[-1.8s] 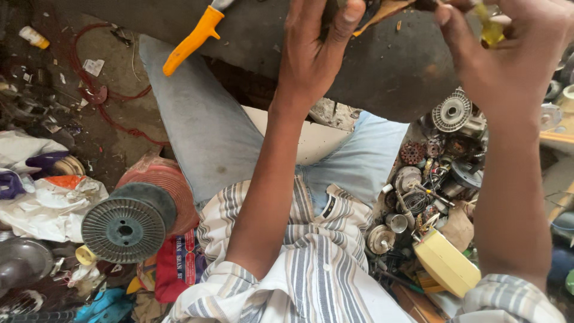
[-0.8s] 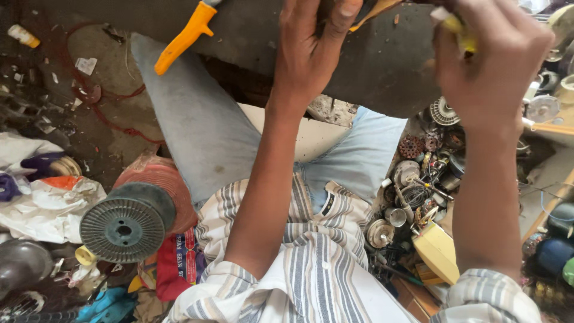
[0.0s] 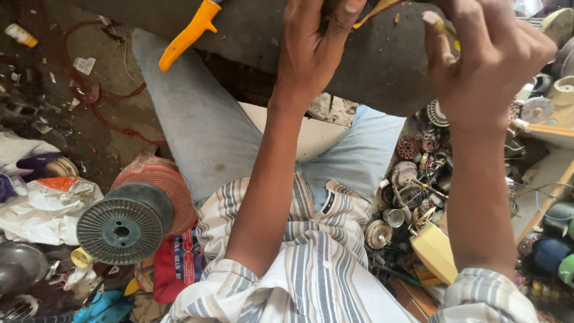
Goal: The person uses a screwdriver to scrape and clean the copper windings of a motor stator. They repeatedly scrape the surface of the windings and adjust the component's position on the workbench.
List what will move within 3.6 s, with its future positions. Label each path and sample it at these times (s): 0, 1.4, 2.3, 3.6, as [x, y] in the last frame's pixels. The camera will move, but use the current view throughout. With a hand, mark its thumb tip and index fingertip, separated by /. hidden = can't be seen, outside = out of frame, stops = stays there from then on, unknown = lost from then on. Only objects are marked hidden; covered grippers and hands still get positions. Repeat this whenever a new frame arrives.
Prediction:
motor stator with dark windings: [366, 7] [369, 14] [357, 23] [380, 33]
yellow-handled screwdriver: [451, 36] [487, 26] [441, 131] [436, 101]
twisted copper wire bundle: hidden [450, 50] [477, 50] hidden
left hand: [355, 8]/outside [361, 6]/[350, 4] [355, 11]/[340, 20] [428, 99]/[458, 97]
right hand: [436, 17]/[454, 7] [455, 15]/[446, 29] [446, 75]/[456, 67] [416, 96]/[420, 85]

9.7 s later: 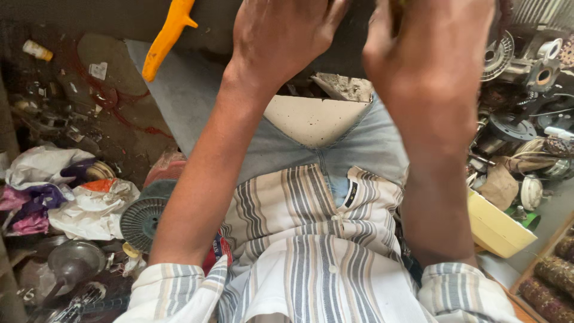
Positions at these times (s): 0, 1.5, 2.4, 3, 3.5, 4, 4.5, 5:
yellow-handled screwdriver: hidden [380, 33] outside [472, 27] [482, 30] [543, 8] [535, 3] outside
twisted copper wire bundle: hidden [472, 30] outside [466, 14] outside outside outside [482, 2]
right hand: [397, 15]/outside [371, 35]/[393, 18] outside [470, 26]/[457, 32] [478, 11]/outside [476, 26]/outside outside [566, 4]/outside

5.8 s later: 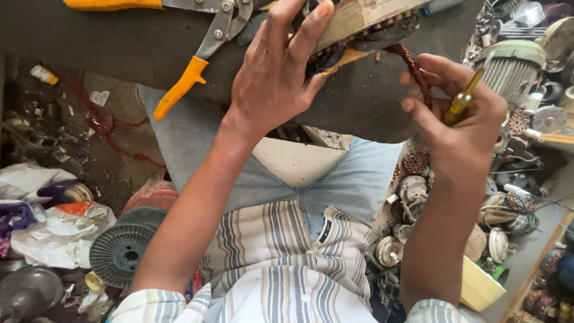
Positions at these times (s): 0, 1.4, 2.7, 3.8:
motor stator with dark windings: [363, 20] [337, 46] [326, 62] [317, 59]
yellow-handled screwdriver: [460, 102] [385, 91] [397, 84] [378, 82]
twisted copper wire bundle: [416, 74] [452, 78] stops
left hand: [316, 74]/[318, 13] [325, 76]/[318, 22] [319, 77]/[307, 35] [328, 66]/[299, 25]
right hand: [412, 96]/[427, 58] [371, 73]/[376, 72] [389, 87]/[396, 78] [370, 65]/[368, 61]

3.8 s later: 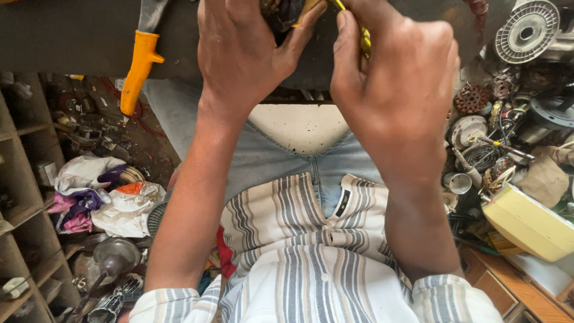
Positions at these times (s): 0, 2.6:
motor stator with dark windings: [287, 11] [302, 4]
yellow-handled screwdriver: [361, 34] [348, 50]
left hand: [309, 15]/outside [299, 28]/outside
right hand: [344, 12]/[342, 6] [334, 30]/[334, 8]

